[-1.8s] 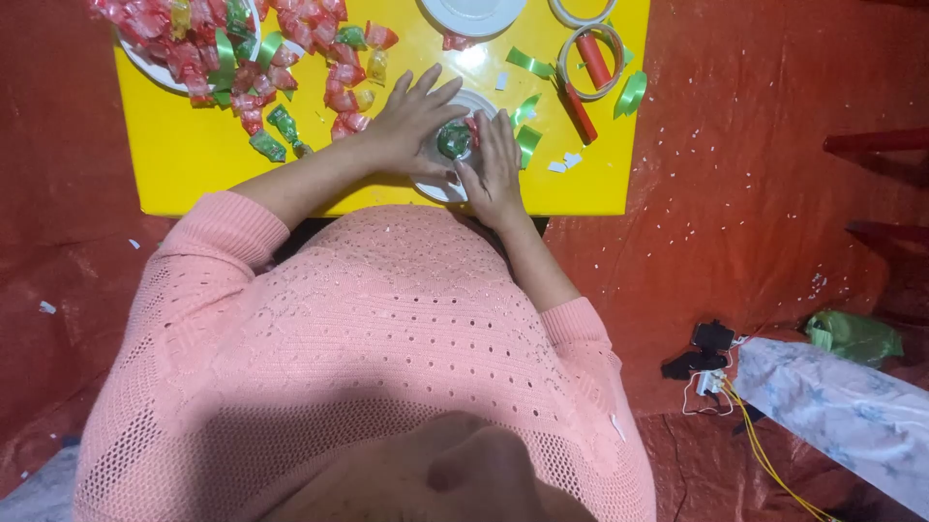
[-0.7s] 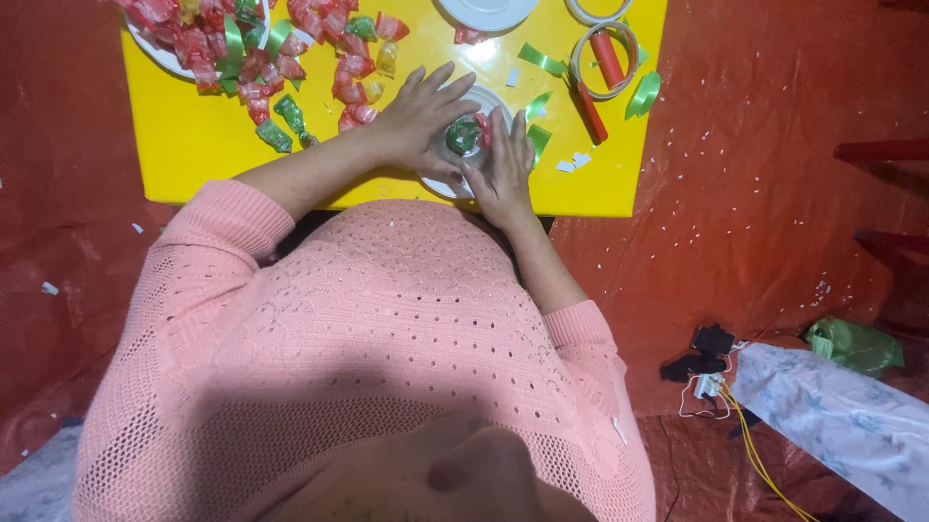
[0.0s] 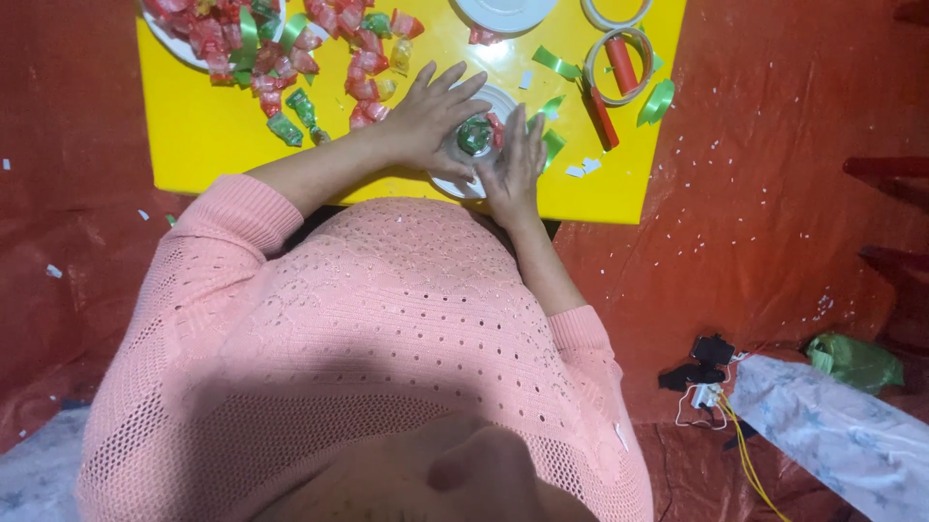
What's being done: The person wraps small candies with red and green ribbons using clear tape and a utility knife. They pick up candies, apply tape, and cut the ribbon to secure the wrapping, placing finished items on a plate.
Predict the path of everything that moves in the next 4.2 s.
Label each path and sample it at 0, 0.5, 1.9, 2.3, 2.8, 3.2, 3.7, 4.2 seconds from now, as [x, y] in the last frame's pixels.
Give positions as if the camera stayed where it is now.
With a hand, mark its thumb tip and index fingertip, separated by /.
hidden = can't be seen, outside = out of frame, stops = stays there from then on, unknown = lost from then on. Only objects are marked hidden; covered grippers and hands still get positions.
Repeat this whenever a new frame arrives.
red wrapped candy: hidden hidden [420, 144] [455, 144] [476, 141] [455, 147] [435, 151] [444, 159]
left hand: [479, 176]/[494, 108] [391, 71]/[386, 51] [410, 150]/[419, 130] [388, 119]/[393, 106] [357, 99]/[358, 85] [404, 149]/[418, 145] [435, 159]/[448, 153] [430, 162]/[448, 154]
right hand: [477, 158]/[517, 107] [498, 158]/[538, 116] [425, 155]/[435, 123] [459, 150]/[464, 133] [488, 139]/[483, 132] [461, 157]/[466, 141] [438, 176]/[444, 154] [447, 168]/[453, 149]

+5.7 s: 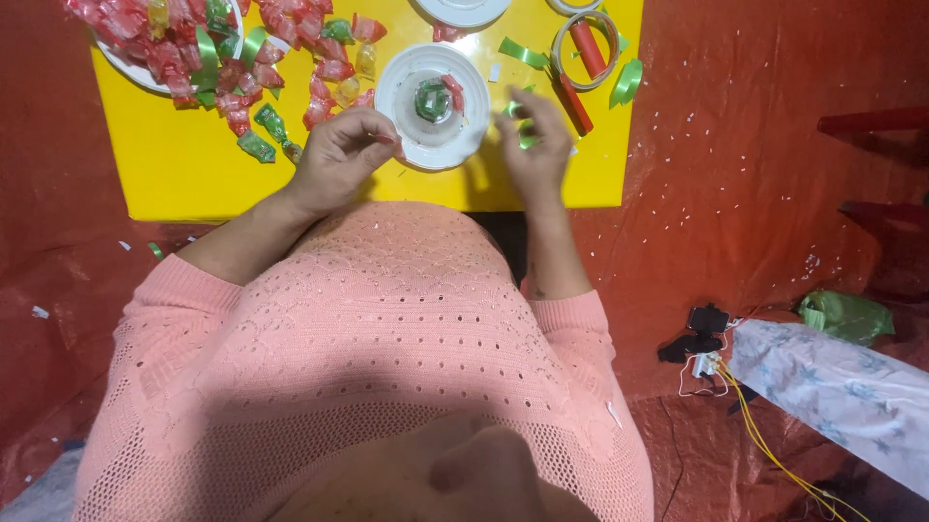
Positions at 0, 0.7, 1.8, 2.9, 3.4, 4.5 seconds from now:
red wrapped candy: [393, 144] [374, 121] [383, 129] [418, 156] [424, 155] [395, 148]
roll of white tape: [586, 51] [586, 59] [576, 70] [523, 109] [466, 123] [428, 147]
red-handled thread snips: [572, 103] [554, 81] [575, 86] [591, 148] [484, 204] [529, 158]
left hand: [396, 144]/[399, 141] [384, 137]/[376, 110] [391, 142]/[389, 116] [432, 168]/[436, 154] [433, 162]/[438, 145] [405, 160]/[407, 139]
right hand: [497, 113]/[507, 90] [551, 86]/[563, 74] [582, 90]/[584, 75] [538, 143]/[554, 126] [455, 171]/[467, 171] [507, 133]/[521, 123]

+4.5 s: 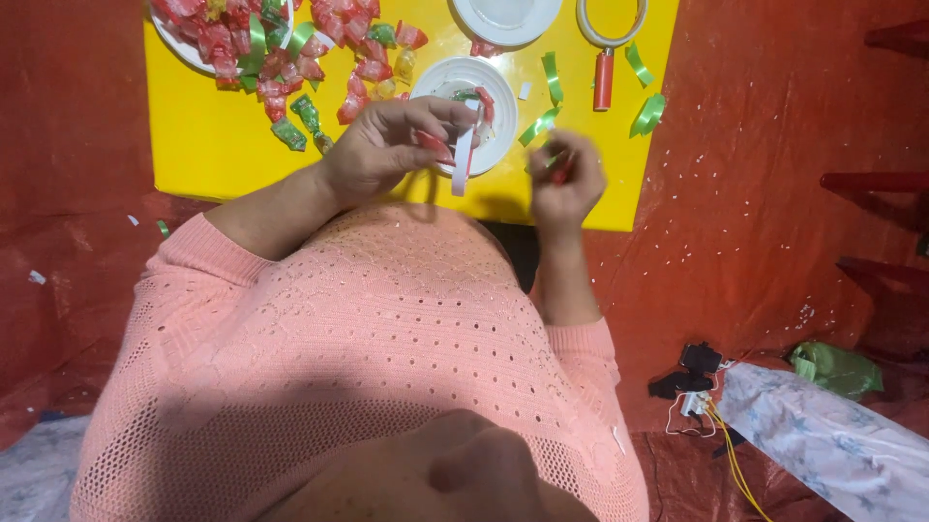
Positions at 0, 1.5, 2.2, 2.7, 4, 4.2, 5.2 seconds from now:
red wrapped candy: [434, 145] [429, 129] [433, 115] [424, 131] [444, 128] [445, 130] [456, 133]
roll of white tape: [467, 146] [491, 155] [471, 143] [466, 160] [452, 155] stops
red-handled thread snips: [560, 168] [545, 136] stops
left hand: [441, 157]/[446, 137] [434, 140]/[446, 121] [437, 129]/[434, 90] [451, 138]/[452, 136] [443, 140]/[457, 106] stops
right hand: [535, 146]/[550, 138] [514, 145]/[515, 115] [472, 157]/[479, 136] [452, 164]/[458, 138] [458, 141]/[459, 138] stops

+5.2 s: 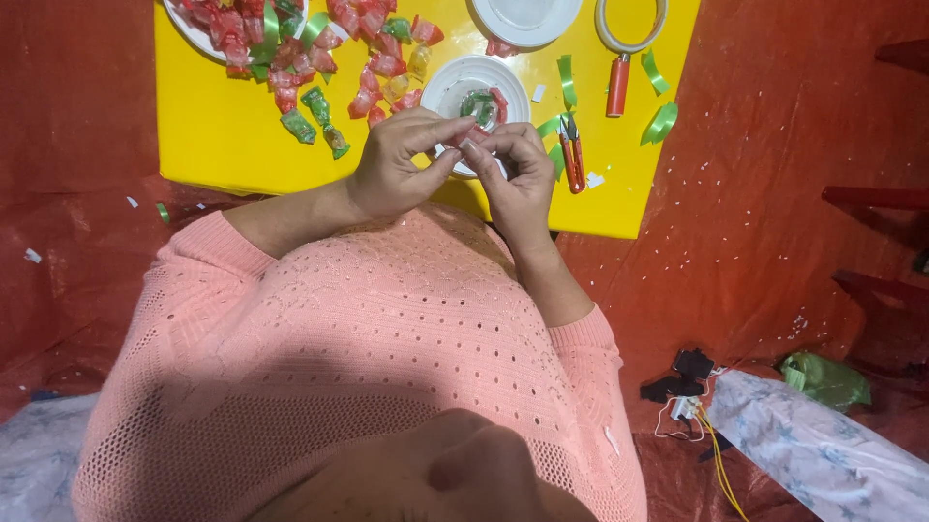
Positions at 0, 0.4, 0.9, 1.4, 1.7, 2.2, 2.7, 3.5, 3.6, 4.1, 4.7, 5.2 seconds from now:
red wrapped candy: [470, 136] [471, 136] [469, 136] [463, 142] [472, 139] [445, 102] [431, 70] [444, 61] [447, 67] [449, 74] [457, 79] [452, 82]
roll of white tape: [467, 162] [467, 162] [463, 161] [460, 162] [475, 162] [479, 141] [454, 119] [465, 115] [469, 119] [472, 125] [482, 128] [474, 127]
red-handled thread snips: [572, 155] [572, 155] [572, 155] [572, 155] [572, 155] [581, 142] [596, 146] [432, 152] [436, 152] [438, 152] [447, 149] [441, 153]
left hand: [455, 147]/[478, 114] [457, 149]/[479, 117] [460, 142]/[473, 123] [469, 154]/[473, 145] [466, 149]/[471, 146] [442, 108]/[447, 120] [421, 71]/[431, 87] [432, 69]/[440, 88] [438, 75]/[442, 102] [439, 83]/[448, 103] [444, 92]/[457, 112] [436, 81]/[450, 101]
right hand: [470, 145]/[472, 147] [472, 147]/[475, 147] [469, 155]/[472, 150] [467, 160]/[471, 156] [467, 167]/[471, 147] [563, 141]/[579, 128] [595, 139]/[596, 124] [451, 135]/[434, 127] [458, 133]/[439, 129] [465, 135]/[434, 141] [468, 134]/[452, 128] [455, 147]/[438, 136]

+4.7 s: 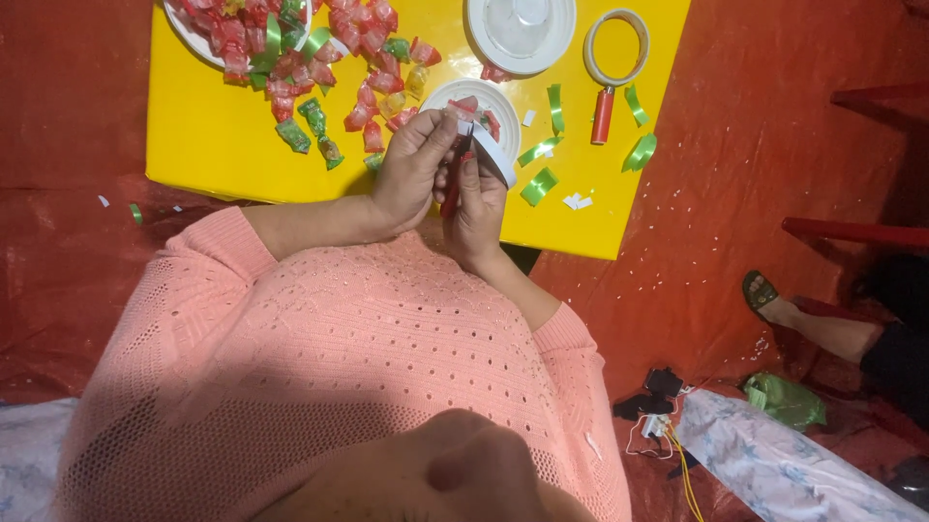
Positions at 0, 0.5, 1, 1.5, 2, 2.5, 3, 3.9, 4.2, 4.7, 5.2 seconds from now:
red wrapped candy: [463, 107] [460, 110] [473, 122] [447, 103] [446, 113] [455, 146] [464, 144] [471, 150] [469, 146] [465, 145] [466, 156]
roll of white tape: [491, 157] [486, 156] [489, 169] [646, 115] [608, 112] stops
red-handled thread snips: [456, 174] [451, 178] [512, 211] [655, 151] [593, 144] [581, 154] [565, 167] stops
left hand: [451, 118]/[461, 137] [446, 108]/[457, 128] [454, 116]/[463, 129] [447, 118]/[450, 112] [446, 118]/[453, 102] [455, 145]/[470, 133] [457, 140]/[481, 125] [471, 153]/[479, 137] [475, 150]/[479, 131] [468, 142]/[472, 127] [468, 152]/[474, 136]
right hand: [470, 158]/[453, 151] [457, 170]/[440, 158] [475, 192]/[487, 186] [638, 138]/[651, 134] [568, 140]/[601, 126] [531, 154]/[536, 145] [470, 161]/[475, 139] [479, 171]/[483, 156] [476, 163]/[482, 146] [466, 165]/[469, 151] [478, 172]/[472, 161]

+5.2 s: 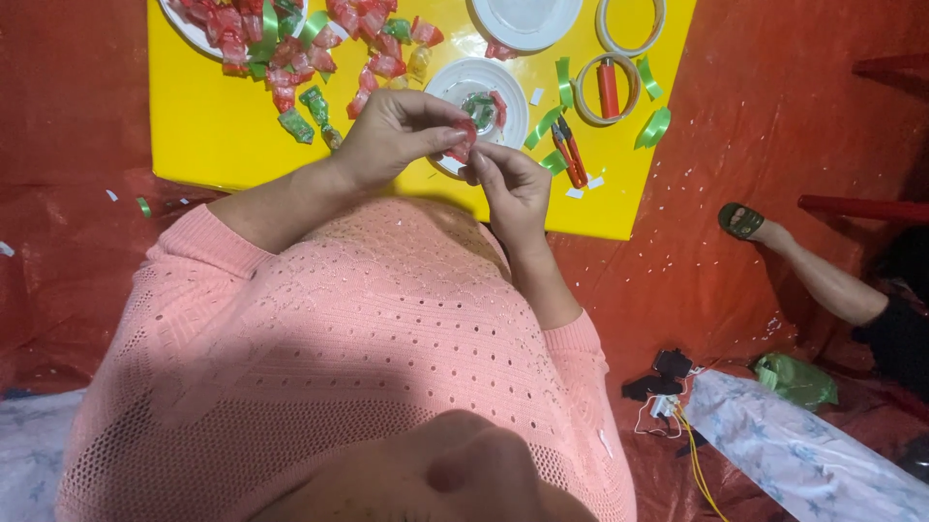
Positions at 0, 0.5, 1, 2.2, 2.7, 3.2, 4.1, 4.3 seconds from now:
red wrapped candy: [463, 141] [464, 150] [463, 152] [466, 175] [470, 138] [474, 140] [497, 138] [499, 134]
left hand: [465, 136]/[472, 119] [468, 147]/[476, 129] [467, 147]/[476, 132] [466, 177]/[479, 173] [469, 132]/[465, 126] [475, 127]/[464, 136] [463, 122]/[458, 110] [455, 135]/[479, 73]
right hand: [476, 158]/[470, 146] [473, 164]/[467, 155] [473, 165]/[465, 157] [502, 180]/[500, 180] [548, 165]/[557, 182] [477, 157]/[491, 142] [494, 143]/[503, 130] [495, 138]/[504, 127]

